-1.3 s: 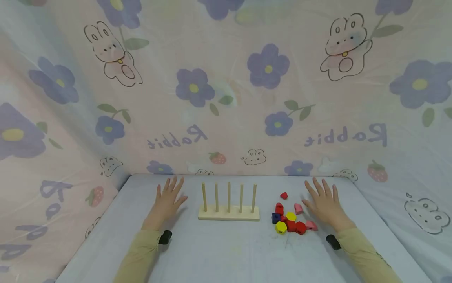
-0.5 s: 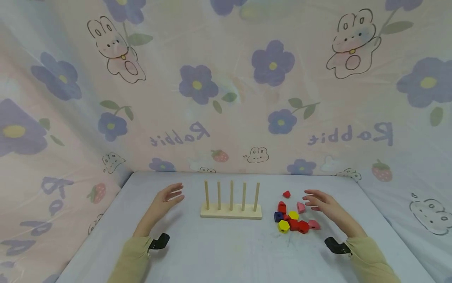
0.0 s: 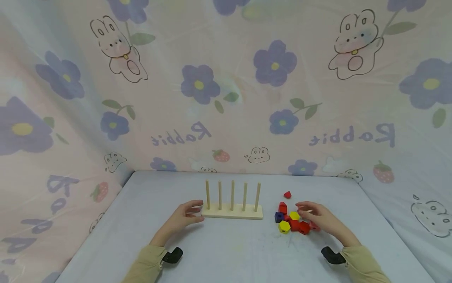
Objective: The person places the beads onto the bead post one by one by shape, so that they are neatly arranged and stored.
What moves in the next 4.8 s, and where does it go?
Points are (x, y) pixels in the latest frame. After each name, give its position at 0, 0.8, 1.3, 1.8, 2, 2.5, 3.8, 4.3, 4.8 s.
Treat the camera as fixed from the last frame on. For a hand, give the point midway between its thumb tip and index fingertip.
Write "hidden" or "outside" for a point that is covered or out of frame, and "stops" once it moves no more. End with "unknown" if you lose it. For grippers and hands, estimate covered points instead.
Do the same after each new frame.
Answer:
yellow hexagonal bead: (295, 216) (294, 216) (295, 217) (296, 215) (295, 215) (293, 209) (217, 176) (212, 179) (213, 180)
left hand: (204, 211) (208, 209) (207, 208) (207, 209) (207, 209) (207, 209) (215, 213) stops
right hand: (300, 211) (296, 218) (297, 220) (296, 215) (297, 214) (296, 208) (220, 177) (214, 180) (214, 182)

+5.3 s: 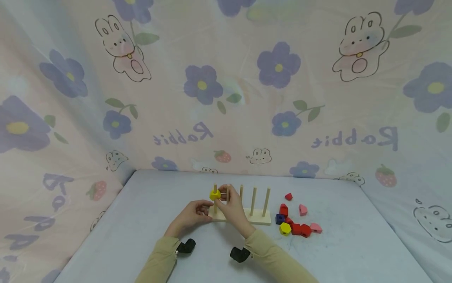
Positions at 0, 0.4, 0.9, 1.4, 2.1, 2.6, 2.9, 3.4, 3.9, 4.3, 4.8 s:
yellow hexagonal bead: (215, 195) (215, 208) stops
red hexagonal bead: (305, 230) (305, 230) (305, 230) (305, 230) (305, 230) (305, 230) (305, 230) (306, 231) (306, 233) (304, 225) (280, 197)
right hand: (218, 196) (219, 209) (224, 211) (245, 221) (299, 213) (308, 229) (308, 232) (308, 234) (309, 237) (307, 227) (284, 200)

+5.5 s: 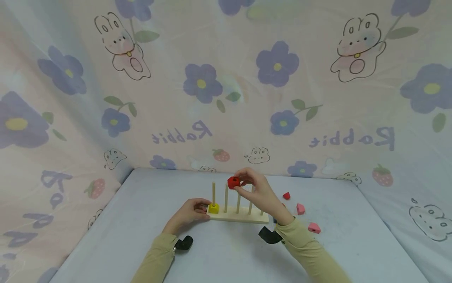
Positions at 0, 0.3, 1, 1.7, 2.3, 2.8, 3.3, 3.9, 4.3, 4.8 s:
red hexagonal bead: (234, 182) (219, 185) (213, 181) (214, 201) stops
right hand: (236, 184) (220, 185) (214, 181) (218, 198) (226, 208) (254, 227) (283, 228) (282, 227) (280, 229) (279, 229)

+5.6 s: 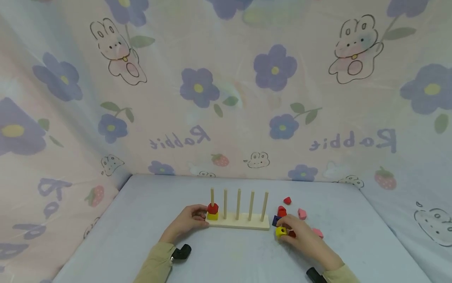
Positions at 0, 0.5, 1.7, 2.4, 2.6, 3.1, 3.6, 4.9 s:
yellow hexagonal bead: (281, 232) (283, 216) (214, 186) (213, 199) (213, 203) stops
red cube bead: (292, 234) (292, 234) (292, 234) (292, 234) (292, 234) (292, 234) hidden (286, 224)
right hand: (281, 235) (282, 220) (213, 186) (216, 195) (217, 201) (231, 218) (275, 225) (284, 225)

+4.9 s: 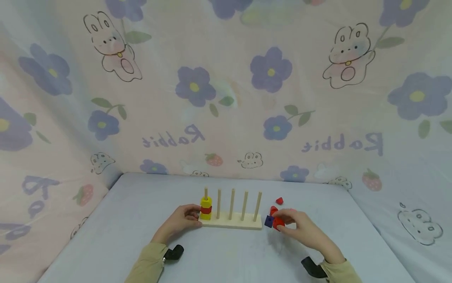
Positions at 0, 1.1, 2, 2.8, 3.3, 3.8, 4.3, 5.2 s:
red cube bead: (279, 224) (223, 184) (219, 199) (218, 215) stops
dark blue cube bead: (269, 222) (269, 222) (269, 222) (269, 222) (269, 222) (269, 222) (270, 222) (273, 211)
right hand: (276, 224) (224, 185) (223, 197) (222, 214) (229, 217) (259, 228) (274, 222) (277, 213)

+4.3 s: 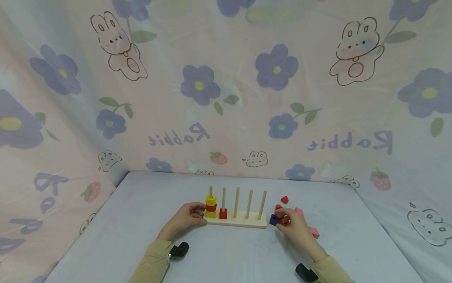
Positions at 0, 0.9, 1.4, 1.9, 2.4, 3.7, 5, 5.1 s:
dark blue cube bead: (275, 220) (278, 209) (262, 178) (226, 186) (224, 187) (223, 209) stops
right hand: (279, 221) (282, 211) (266, 180) (227, 187) (227, 188) (231, 210) (284, 212) (284, 213)

